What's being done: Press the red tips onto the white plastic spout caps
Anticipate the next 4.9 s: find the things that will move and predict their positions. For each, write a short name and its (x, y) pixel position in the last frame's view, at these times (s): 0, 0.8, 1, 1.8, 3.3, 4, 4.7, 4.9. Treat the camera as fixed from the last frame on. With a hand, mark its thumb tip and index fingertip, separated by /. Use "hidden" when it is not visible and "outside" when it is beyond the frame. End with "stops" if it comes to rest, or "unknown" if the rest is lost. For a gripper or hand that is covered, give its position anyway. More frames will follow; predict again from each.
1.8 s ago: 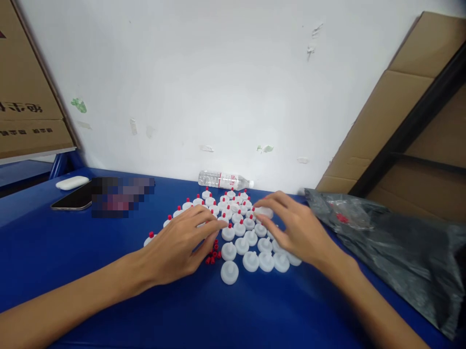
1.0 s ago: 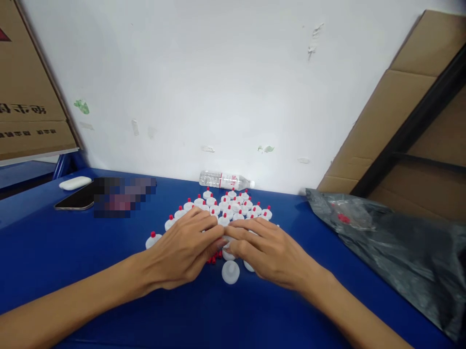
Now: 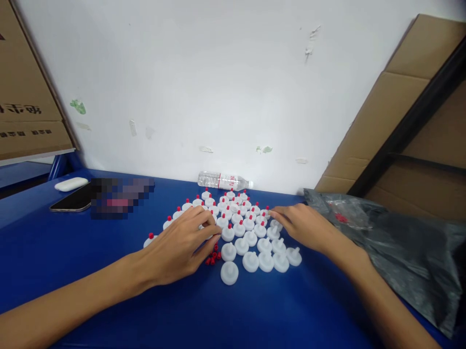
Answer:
white spout cap with red tip: hidden hidden hidden hidden hidden hidden (265, 210) (256, 214)
left hand: (215, 237)/(223, 238) (210, 234)/(223, 237) (208, 235)/(223, 237) (198, 237)/(220, 239) (216, 241)/(220, 242) (216, 242)/(217, 243) (215, 239)/(219, 241) (219, 238)/(221, 236)
right hand: (273, 213)/(275, 222) (271, 206)/(273, 208) (272, 205)/(270, 209) (267, 204)/(267, 203) (269, 206)/(272, 221) (268, 206)/(270, 217) (268, 205)/(268, 203) (255, 218)/(251, 214)

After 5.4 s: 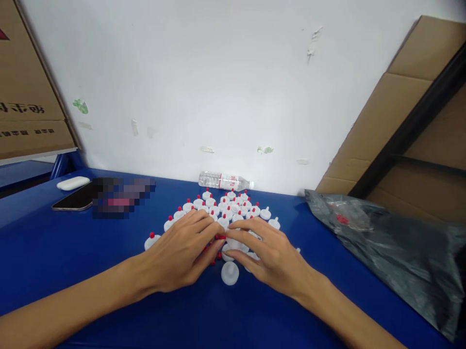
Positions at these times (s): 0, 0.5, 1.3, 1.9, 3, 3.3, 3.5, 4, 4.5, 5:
white spout cap with red tip: (233, 244) (232, 247) (266, 213) hidden hidden hidden hidden hidden hidden hidden
white spout cap with red tip: (260, 231) (260, 231) (260, 231) (260, 231) (233, 250) (231, 247) (229, 248) (230, 244) (262, 217) (263, 224)
left hand: (220, 243)/(221, 246) (218, 244)/(214, 256) (216, 235)/(217, 239) (215, 237)/(221, 238) (230, 256)/(221, 242) (223, 250)/(218, 251) (219, 245)/(214, 257) (218, 237)/(214, 251) (208, 222)/(197, 246) (218, 240)/(218, 249)
right hand: (231, 253)/(225, 237) (228, 251)/(225, 240) (264, 211)/(264, 211) (266, 210)/(263, 210) (235, 249)/(226, 243) (230, 257)/(223, 247) (229, 257)/(222, 241) (223, 263)/(225, 231) (261, 216)/(254, 209) (260, 219)/(261, 221)

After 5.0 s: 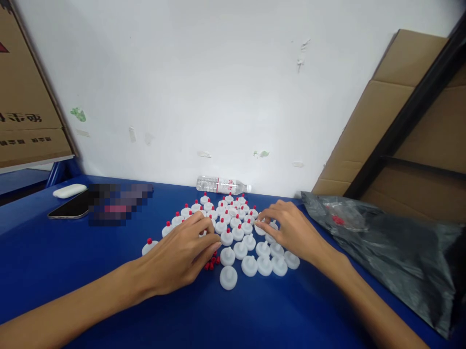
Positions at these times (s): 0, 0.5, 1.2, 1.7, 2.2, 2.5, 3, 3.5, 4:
white spout cap with red tip: hidden hidden (247, 227) (235, 247) (229, 255) (231, 257) (251, 221) hidden hidden
left hand: (216, 245)/(217, 254) (211, 242)/(226, 241) (212, 247)/(225, 244) (220, 248)/(222, 242) (219, 253)/(212, 265) (218, 248)/(205, 270) (217, 249)/(220, 251) (215, 245)/(226, 241) (214, 243)/(221, 243)
right hand: (258, 222)/(259, 224) (257, 226)/(258, 229) (249, 228)/(247, 235) (234, 255)/(236, 249) (229, 264)/(228, 268) (234, 257)/(229, 263) (251, 223)/(245, 220) (248, 228)/(247, 236) (249, 226)/(251, 234)

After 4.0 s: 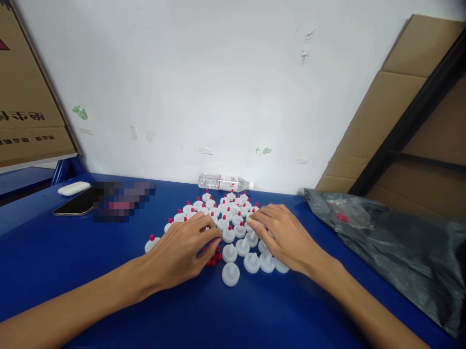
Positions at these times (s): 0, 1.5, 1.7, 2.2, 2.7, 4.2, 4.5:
white spout cap with red tip: (250, 224) (248, 239) (234, 249) (231, 251) (260, 214) hidden hidden
white spout cap with red tip: hidden hidden hidden hidden hidden (257, 221) (232, 245)
left hand: (217, 240)/(223, 240) (221, 242)/(226, 236) (223, 250)/(220, 248) (222, 241)/(211, 260) (204, 225)/(189, 252) (218, 239)/(225, 234) (222, 248)/(220, 249)
right hand: (251, 223)/(253, 231) (242, 242)/(239, 236) (230, 259)/(229, 255) (231, 255)/(228, 262) (259, 220)/(252, 216) (252, 223)/(251, 211) (235, 255)/(234, 256)

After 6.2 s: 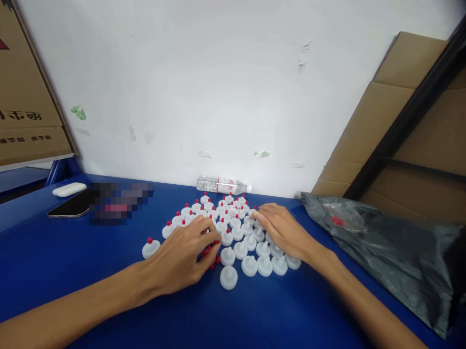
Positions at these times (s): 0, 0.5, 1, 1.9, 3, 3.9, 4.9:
white spout cap with red tip: hidden hidden (267, 206) (231, 253) (256, 215) hidden hidden
left hand: (217, 244)/(221, 248) (215, 241)/(223, 242) (211, 239)/(220, 241) (219, 247)/(217, 253) (212, 236)/(221, 235) (213, 240)/(221, 240) (213, 239)/(217, 243)
right hand: (258, 216)/(253, 223) (260, 215)/(251, 209) (264, 207)/(261, 203) (227, 263)/(220, 247) (262, 212)/(251, 213) (262, 214)/(252, 215) (245, 225)/(233, 219)

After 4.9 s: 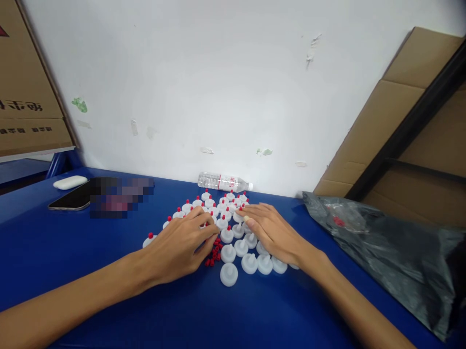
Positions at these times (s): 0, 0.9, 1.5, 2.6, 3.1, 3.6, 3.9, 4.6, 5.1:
left hand: (213, 236)/(217, 240) (207, 228)/(197, 249) (214, 239)/(217, 243) (213, 243)/(215, 245) (212, 232)/(212, 235) (220, 238)/(226, 226) (217, 236)/(218, 235) (210, 230)/(222, 227) (203, 229)/(206, 239)
right hand: (246, 223)/(234, 216) (250, 227)/(240, 225) (248, 224)/(234, 215) (240, 236)/(226, 228) (230, 249)/(218, 238) (227, 263)/(217, 243) (231, 257)/(220, 238) (237, 245)/(224, 244) (245, 244)/(224, 246)

